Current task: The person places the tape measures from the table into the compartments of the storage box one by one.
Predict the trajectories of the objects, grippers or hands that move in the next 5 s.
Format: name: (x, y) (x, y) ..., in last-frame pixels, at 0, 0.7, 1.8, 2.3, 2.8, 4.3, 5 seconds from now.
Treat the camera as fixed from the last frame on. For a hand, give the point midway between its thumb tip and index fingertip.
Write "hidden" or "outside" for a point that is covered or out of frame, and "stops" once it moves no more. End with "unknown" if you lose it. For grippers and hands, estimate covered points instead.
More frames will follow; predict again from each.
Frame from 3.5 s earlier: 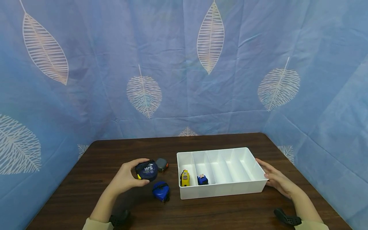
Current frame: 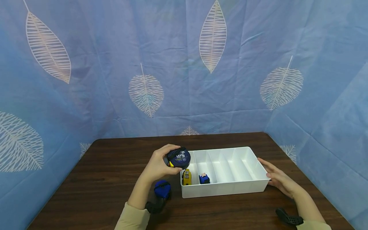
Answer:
navy 5m tape measure with yellow button: (179, 158) (189, 155) (203, 156) (210, 160) (215, 164) (221, 171) (221, 172)
left hand: (186, 158) (195, 155) (209, 155) (218, 160) (222, 164) (227, 171) (228, 170)

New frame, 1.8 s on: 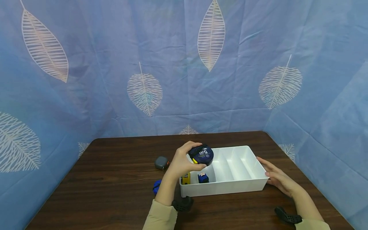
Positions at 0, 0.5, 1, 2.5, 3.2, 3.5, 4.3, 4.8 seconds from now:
navy 5m tape measure with yellow button: (202, 155) (209, 159) (214, 164) (220, 171) (220, 171) (220, 172) (220, 174) (222, 176)
left hand: (208, 154) (217, 159) (221, 163) (226, 170) (227, 170) (228, 171) (231, 174) (229, 176)

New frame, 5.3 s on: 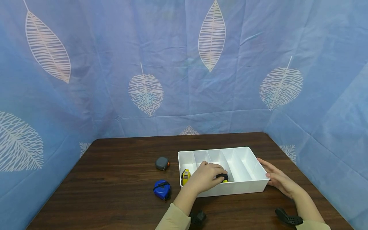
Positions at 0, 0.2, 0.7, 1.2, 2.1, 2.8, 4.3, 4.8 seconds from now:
left hand: (230, 177) (230, 176) (230, 176) (230, 174) (228, 171) (227, 168) (197, 163) (188, 158)

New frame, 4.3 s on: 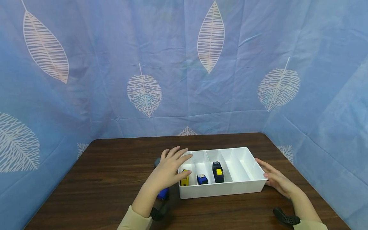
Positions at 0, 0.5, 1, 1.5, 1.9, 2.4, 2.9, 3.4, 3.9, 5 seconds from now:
left hand: (196, 163) (187, 159) (180, 157) unknown

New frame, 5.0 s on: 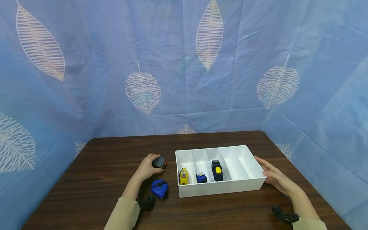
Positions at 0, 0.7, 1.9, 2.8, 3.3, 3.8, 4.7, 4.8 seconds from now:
gray tape measure with orange button: (159, 163) (159, 164) (158, 163) (158, 157) (159, 154) (161, 153) (165, 153) (166, 152)
left hand: (166, 163) (166, 163) (166, 162) (165, 156) (167, 153) (170, 152) (174, 152) (175, 151)

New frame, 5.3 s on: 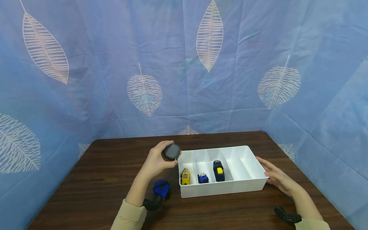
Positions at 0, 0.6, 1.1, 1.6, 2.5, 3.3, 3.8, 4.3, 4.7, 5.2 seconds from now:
gray tape measure with orange button: (172, 152) (182, 152) (189, 152) (195, 153) (208, 155) (217, 156) (220, 157) (226, 158) (229, 160) (235, 166)
left hand: (181, 151) (190, 152) (198, 152) (204, 152) (216, 153) (225, 155) (228, 155) (234, 156) (237, 159) (242, 164)

